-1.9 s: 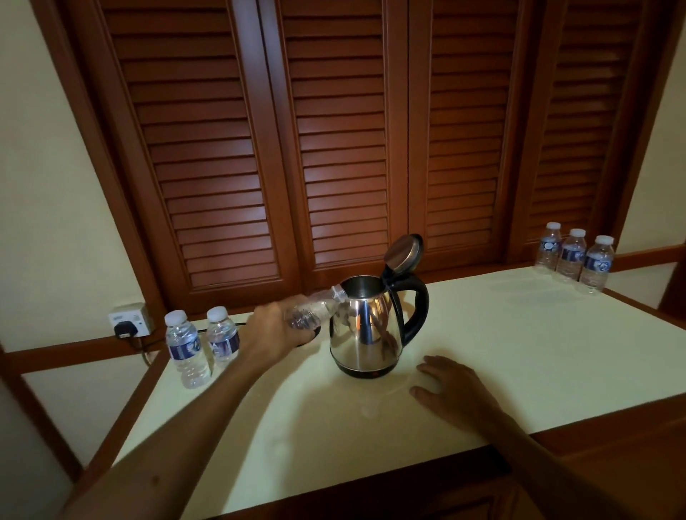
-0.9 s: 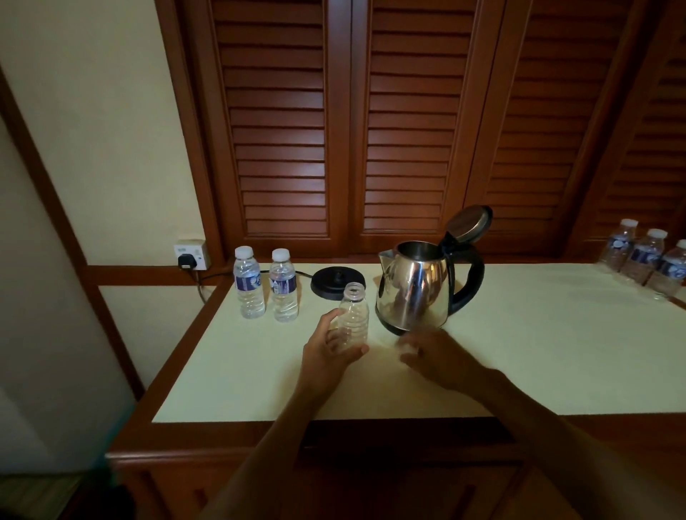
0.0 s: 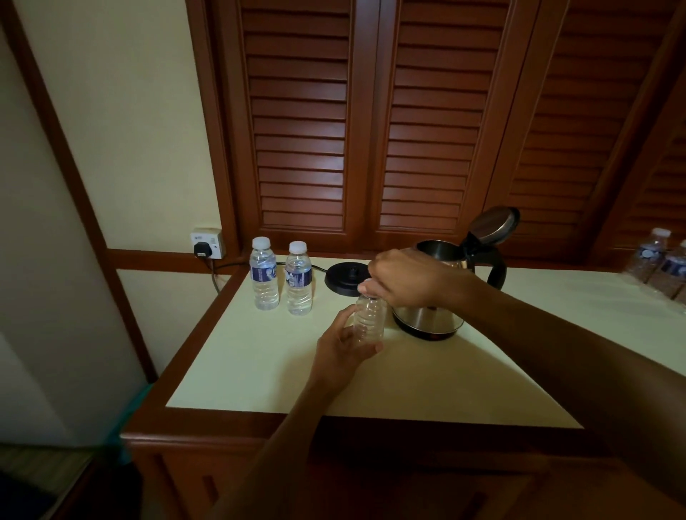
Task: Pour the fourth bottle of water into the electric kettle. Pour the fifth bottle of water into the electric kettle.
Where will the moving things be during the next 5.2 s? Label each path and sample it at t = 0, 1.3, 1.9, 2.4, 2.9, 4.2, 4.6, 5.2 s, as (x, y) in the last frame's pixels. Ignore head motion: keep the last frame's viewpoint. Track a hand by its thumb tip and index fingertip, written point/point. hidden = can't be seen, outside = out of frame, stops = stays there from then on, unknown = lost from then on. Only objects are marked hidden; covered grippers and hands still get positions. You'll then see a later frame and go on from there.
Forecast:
clear plastic bottle without label: (369, 318) (371, 314) (537, 320) (653, 283) (623, 252) (613, 253) stops
white bottle cap: (368, 287) (373, 286) (540, 295) (661, 262) (633, 229) (627, 230) stops
left hand: (384, 346)/(367, 305) (378, 343)/(362, 303) (474, 353)/(466, 340) (581, 314)/(569, 307) (574, 303)/(554, 287) (532, 356)/(528, 345) (363, 346)/(367, 347) (322, 293)/(294, 281)
right hand: (360, 282)/(381, 285) (358, 304)/(376, 301) (508, 337)/(524, 313) (631, 299)/(643, 286) (605, 267)/(613, 261) (530, 339)/(526, 335) (465, 353)/(469, 357) (459, 353)/(461, 348)

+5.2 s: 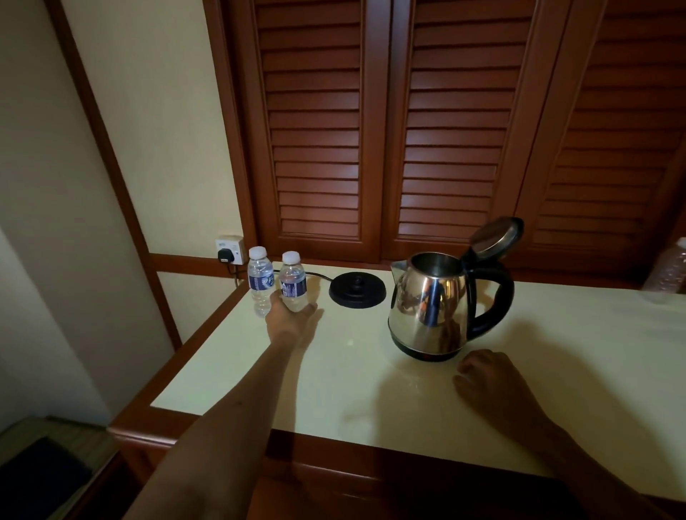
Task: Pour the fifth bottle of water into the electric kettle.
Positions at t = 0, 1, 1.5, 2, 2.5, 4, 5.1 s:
water bottle with blue label: (294, 286) (383, 333) (382, 336) (381, 339) (381, 339) (379, 335) (384, 272)
white bottle cap: (290, 257) (384, 299) (382, 300) (382, 303) (381, 302) (429, 390) (429, 390)
left hand: (315, 304)/(290, 291) (393, 375)/(385, 339) (389, 377)/(386, 347) (391, 378)/(386, 344) (389, 379)/(386, 347) (389, 375)/(382, 340) (378, 304)/(367, 274)
right hand: (456, 379)/(460, 373) (395, 291)/(397, 290) (367, 303)/(392, 298) (387, 308)/(376, 303) (379, 304)/(399, 311) (477, 381)/(483, 366) (484, 383)/(486, 361)

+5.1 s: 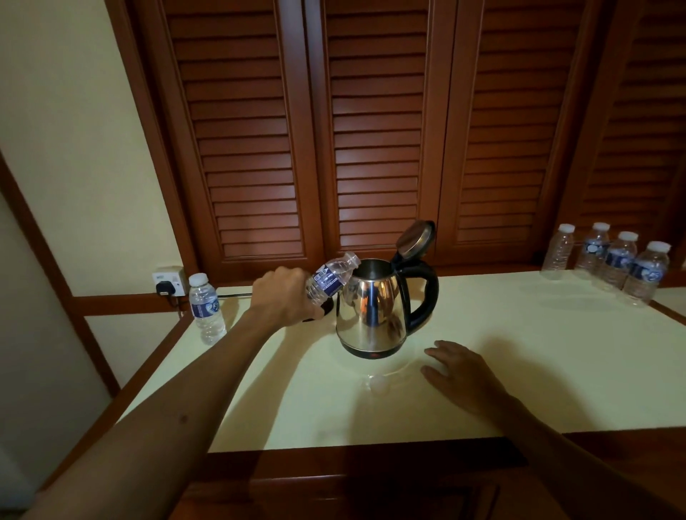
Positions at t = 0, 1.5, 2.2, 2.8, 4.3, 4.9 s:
water bottle with blue label: (325, 282) (319, 274) (319, 271) (319, 270) (320, 257) (323, 253)
left hand: (322, 312)/(309, 286) (307, 300)/(298, 276) (304, 295)/(299, 265) (304, 288)/(310, 258) (309, 269)/(313, 237) (309, 261)/(322, 230)

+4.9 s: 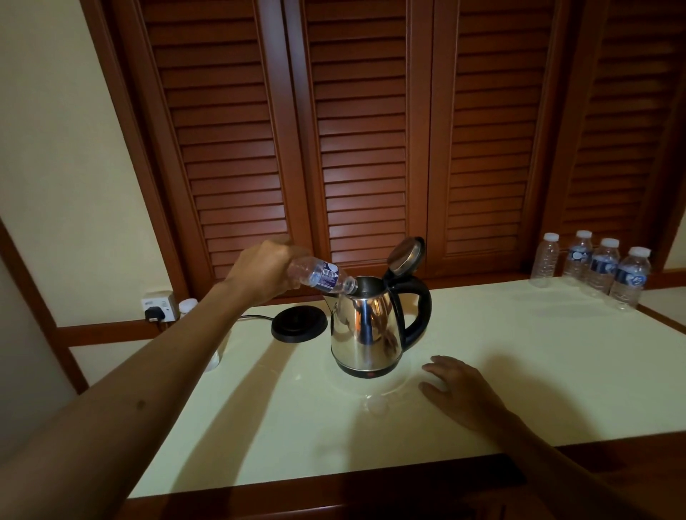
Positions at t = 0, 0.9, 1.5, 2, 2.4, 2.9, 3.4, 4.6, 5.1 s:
water bottle with blue label: (315, 273) (327, 263) (322, 276) (314, 329) (313, 363) (313, 360) (314, 362) (322, 360) (320, 366)
white bottle cap: (376, 405) (376, 405) (376, 405) (376, 405) (376, 405) (376, 405) (334, 338) (313, 326) (310, 333)
left hand: (301, 282)/(313, 251) (305, 269)/(322, 241) (305, 288)/(318, 259) (318, 357)/(306, 338) (328, 394)/(306, 368) (327, 393)/(304, 366) (327, 395)/(305, 363) (326, 395)/(315, 359) (330, 397)/(319, 362)
right hand: (421, 385)/(423, 365) (422, 383)/(423, 363) (422, 384)/(424, 364) (423, 387)/(425, 369) (422, 383)/(427, 374) (381, 388)/(390, 384) (329, 341)/(326, 326) (299, 328)/(319, 332) (296, 330)/(323, 328)

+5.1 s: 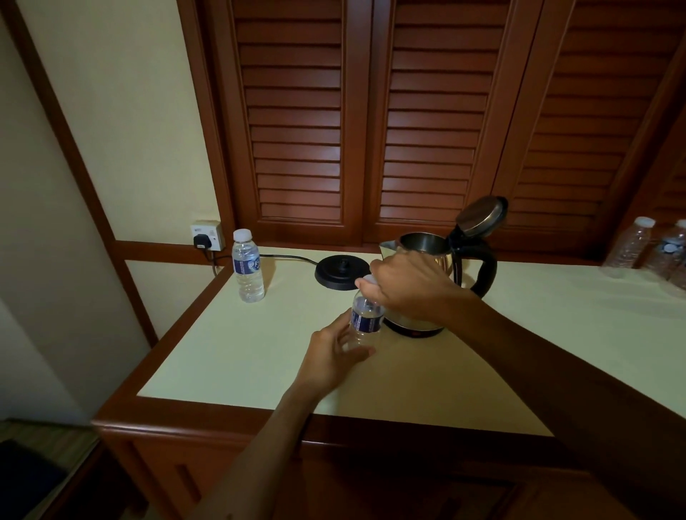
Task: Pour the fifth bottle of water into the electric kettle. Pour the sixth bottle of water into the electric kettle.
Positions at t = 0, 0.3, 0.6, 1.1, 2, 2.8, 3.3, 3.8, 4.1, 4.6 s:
water bottle with blue label: (366, 316) (370, 315) (415, 312) (613, 312) (646, 262) stops
white bottle cap: (369, 281) (372, 281) (420, 284) (628, 283) (666, 236) stops
left hand: (375, 348)/(367, 312) (379, 349)/(372, 309) (400, 362)/(398, 335) (545, 344)/(539, 340) (540, 309)/(529, 298) (544, 308)/(531, 299) (515, 343)/(514, 336) (330, 352)/(335, 356) (255, 299)/(242, 290) (268, 289)/(254, 277)
right hand: (355, 275)/(381, 278) (359, 294)/(371, 281) (400, 313)/(414, 282) (596, 316)/(615, 290) (635, 270)/(649, 263) (640, 291)/(663, 284) (548, 330)/(546, 336) (447, 344)/(450, 347) (439, 344)/(443, 345) (438, 347)/(442, 342)

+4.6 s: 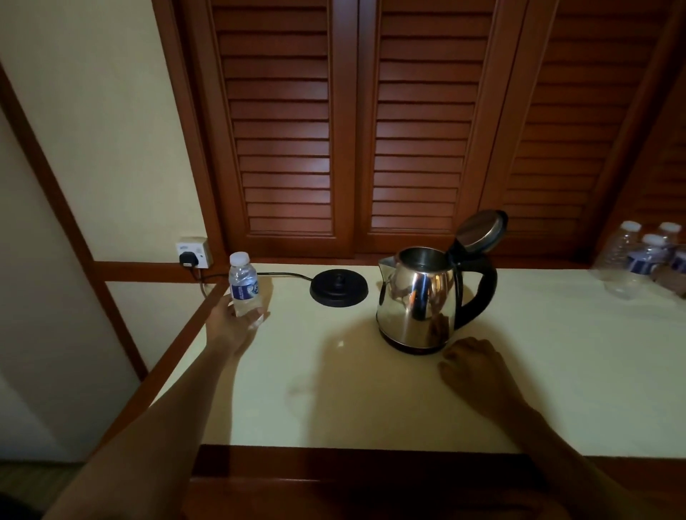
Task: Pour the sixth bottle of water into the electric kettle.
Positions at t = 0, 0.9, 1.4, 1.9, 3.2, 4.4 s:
water bottle with blue label: (244, 289) (365, 335) (380, 341) stops
white bottle cap: (239, 258) (358, 296) (374, 302) (380, 304) (393, 283) (436, 380)
left hand: (264, 311)/(248, 299) (385, 363)/(361, 337) (400, 376)/(383, 348) (393, 378)/(386, 352) (395, 379)/(386, 348) (397, 369)/(381, 344)
right hand: (443, 364)/(446, 358) (448, 371)/(452, 365) (413, 314)/(411, 316) (372, 309)/(392, 313) (398, 288)/(383, 273) (479, 373)/(478, 350)

